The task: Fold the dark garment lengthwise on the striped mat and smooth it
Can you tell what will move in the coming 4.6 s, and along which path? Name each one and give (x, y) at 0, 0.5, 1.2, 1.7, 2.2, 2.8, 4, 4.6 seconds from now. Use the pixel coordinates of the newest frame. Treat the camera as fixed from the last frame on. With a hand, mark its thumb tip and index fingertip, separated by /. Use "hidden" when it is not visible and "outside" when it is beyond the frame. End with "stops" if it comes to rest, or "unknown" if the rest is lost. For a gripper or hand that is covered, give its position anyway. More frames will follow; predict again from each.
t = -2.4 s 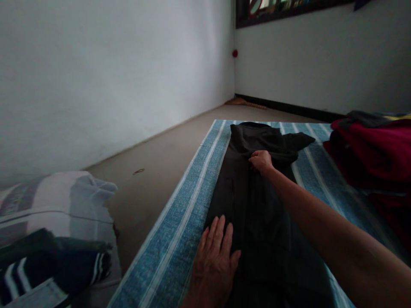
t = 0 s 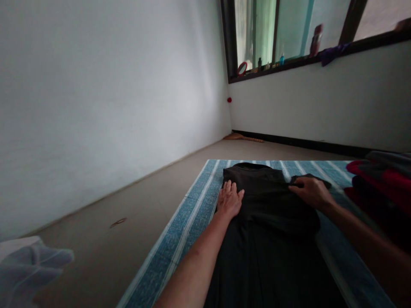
left hand: (242, 193)/(235, 185) (228, 177)/(228, 173) (228, 170)/(227, 167) (240, 180)/(237, 175) (240, 181)/(237, 174) (241, 180)/(238, 175) (249, 226)/(255, 228) (262, 216)/(259, 208)
right hand: (291, 185)/(293, 189) (294, 188)/(294, 192) (294, 186)/(294, 189) (307, 184)/(296, 176) (300, 183)/(295, 185) (391, 198)/(395, 201) (387, 194)/(399, 199) (387, 212)/(395, 218)

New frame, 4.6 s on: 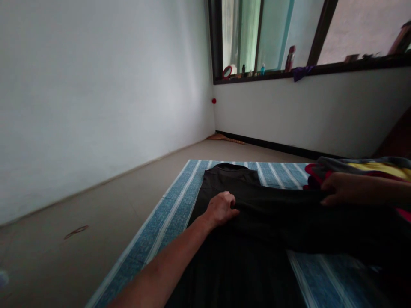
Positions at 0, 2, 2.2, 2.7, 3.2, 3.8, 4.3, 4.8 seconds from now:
dark long-sleeved garment: (241, 226) (234, 223) (232, 223) (233, 240) (240, 299) outside (249, 307) (241, 275)
right hand: (325, 204)/(330, 208) (252, 229)/(255, 225) (255, 230)/(257, 226) (251, 235)/(246, 226) (253, 234)/(248, 227) (252, 234)/(247, 224) (250, 231)/(246, 221) (228, 245)/(232, 219)

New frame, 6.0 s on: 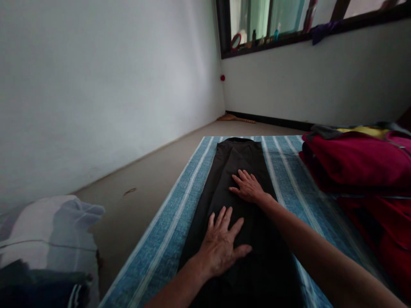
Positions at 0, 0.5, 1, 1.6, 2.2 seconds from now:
left hand: (250, 249)/(243, 219) (239, 248)/(227, 219) (231, 218)/(225, 202) (244, 176)/(234, 168) (247, 160)/(236, 154)
right hand: (229, 190)/(233, 177) (226, 217)/(229, 199) (236, 212)/(240, 195) (235, 212)/(239, 196) (231, 212)/(238, 196)

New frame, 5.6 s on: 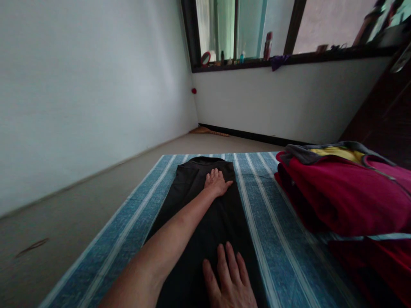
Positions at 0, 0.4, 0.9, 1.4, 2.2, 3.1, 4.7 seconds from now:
left hand: (231, 181)/(222, 172) (231, 180)/(221, 173) (223, 189)/(213, 180) (214, 198)/(201, 189) unknown

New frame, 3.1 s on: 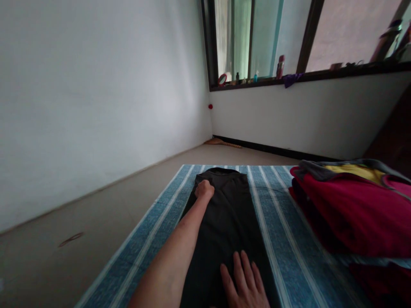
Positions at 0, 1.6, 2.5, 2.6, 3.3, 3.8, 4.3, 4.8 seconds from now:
dark long-sleeved garment: (222, 228) (222, 232) (220, 229) (219, 230) (220, 265) (217, 299) outside (218, 294)
left hand: (210, 187)/(209, 187) (214, 184)/(219, 181) (219, 183)/(220, 181) (223, 189)/(221, 184) outside outside outside outside

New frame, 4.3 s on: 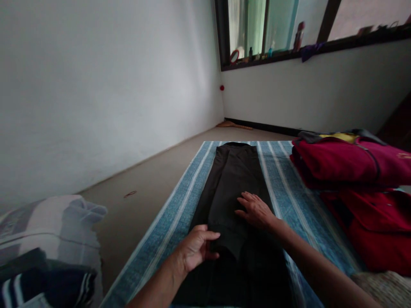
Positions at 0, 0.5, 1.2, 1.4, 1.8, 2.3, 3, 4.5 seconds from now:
left hand: (222, 235)/(217, 230) (216, 226)/(215, 213) (226, 226)/(222, 209) (227, 226)/(222, 210) (228, 223)/(223, 208) stops
right hand: (237, 212)/(236, 200) (228, 228)/(228, 211) (233, 236)/(231, 221) (234, 236)/(231, 221) (234, 234)/(233, 220) stops

